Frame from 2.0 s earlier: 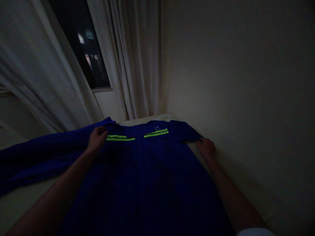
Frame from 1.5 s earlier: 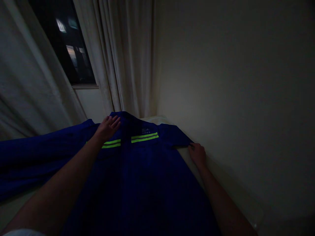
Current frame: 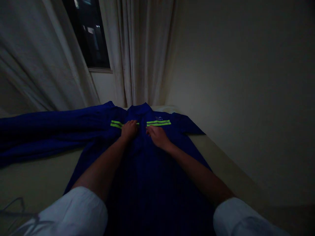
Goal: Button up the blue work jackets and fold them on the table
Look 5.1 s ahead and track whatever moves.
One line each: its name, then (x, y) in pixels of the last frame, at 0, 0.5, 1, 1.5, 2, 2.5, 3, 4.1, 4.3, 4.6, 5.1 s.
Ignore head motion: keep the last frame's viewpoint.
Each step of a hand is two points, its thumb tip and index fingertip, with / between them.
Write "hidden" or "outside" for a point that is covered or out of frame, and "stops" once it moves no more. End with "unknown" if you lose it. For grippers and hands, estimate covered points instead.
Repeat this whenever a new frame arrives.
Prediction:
blue work jacket with green reflective stripes: (140, 157) (146, 171) (144, 177) (147, 173) (145, 157) (147, 158) (146, 158) (144, 158) (145, 160) (147, 162) (152, 167)
left hand: (136, 126)/(137, 124) (136, 232)/(136, 201) outside/(140, 214) (144, 182)/(145, 170) (141, 136)/(143, 132) stops
right hand: (147, 130)/(148, 136) outside outside (163, 174)/(156, 167) (142, 128)/(143, 126) (145, 128)/(144, 127) (145, 128)/(145, 128) (145, 125)/(146, 125) (144, 127)/(145, 125) (147, 144)/(150, 142) outside

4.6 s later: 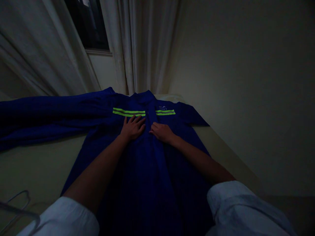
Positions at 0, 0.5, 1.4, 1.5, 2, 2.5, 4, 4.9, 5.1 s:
blue work jacket with green reflective stripes: (149, 149) (153, 155) (156, 175) (156, 179) (158, 195) (163, 229) outside outside outside
left hand: (145, 125)/(145, 119) (143, 125)/(144, 118) outside outside outside outside outside outside outside
right hand: (149, 132)/(152, 130) outside outside outside outside outside outside outside outside

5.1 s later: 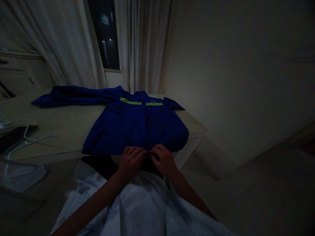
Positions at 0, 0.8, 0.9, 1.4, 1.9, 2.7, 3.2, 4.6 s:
left hand: (147, 155)/(148, 153) (144, 157)/(148, 156) (143, 157)/(148, 156) (152, 167)/(149, 168) (146, 151)/(145, 162) (147, 153)/(144, 162) (149, 151)/(148, 163) (146, 151)/(144, 161)

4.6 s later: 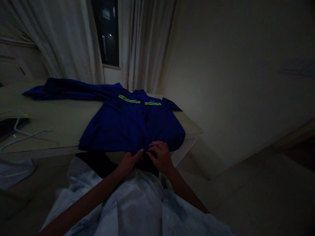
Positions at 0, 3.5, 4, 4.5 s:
right hand: (147, 152)/(147, 151) (143, 99)/(144, 97) unknown

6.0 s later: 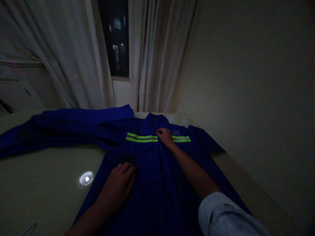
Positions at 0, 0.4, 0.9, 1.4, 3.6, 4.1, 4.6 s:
blue work jacket with green reflective stripes: (158, 174) (158, 176) (157, 217) outside (172, 235) outside (166, 209)
left hand: (134, 174)/(138, 172) (134, 174)/(139, 172) (140, 224)/(145, 200) outside outside outside outside
right hand: (157, 132)/(156, 131) (156, 136)/(155, 135) (156, 159)/(156, 152) outside outside outside (264, 227)/(257, 214)

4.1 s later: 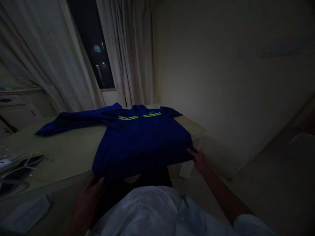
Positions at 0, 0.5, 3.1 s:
left hand: (102, 181)/(98, 180) (110, 141)/(107, 143) (113, 125)/(112, 127)
right hand: (188, 147)/(189, 146) (178, 124)/(181, 124) unknown

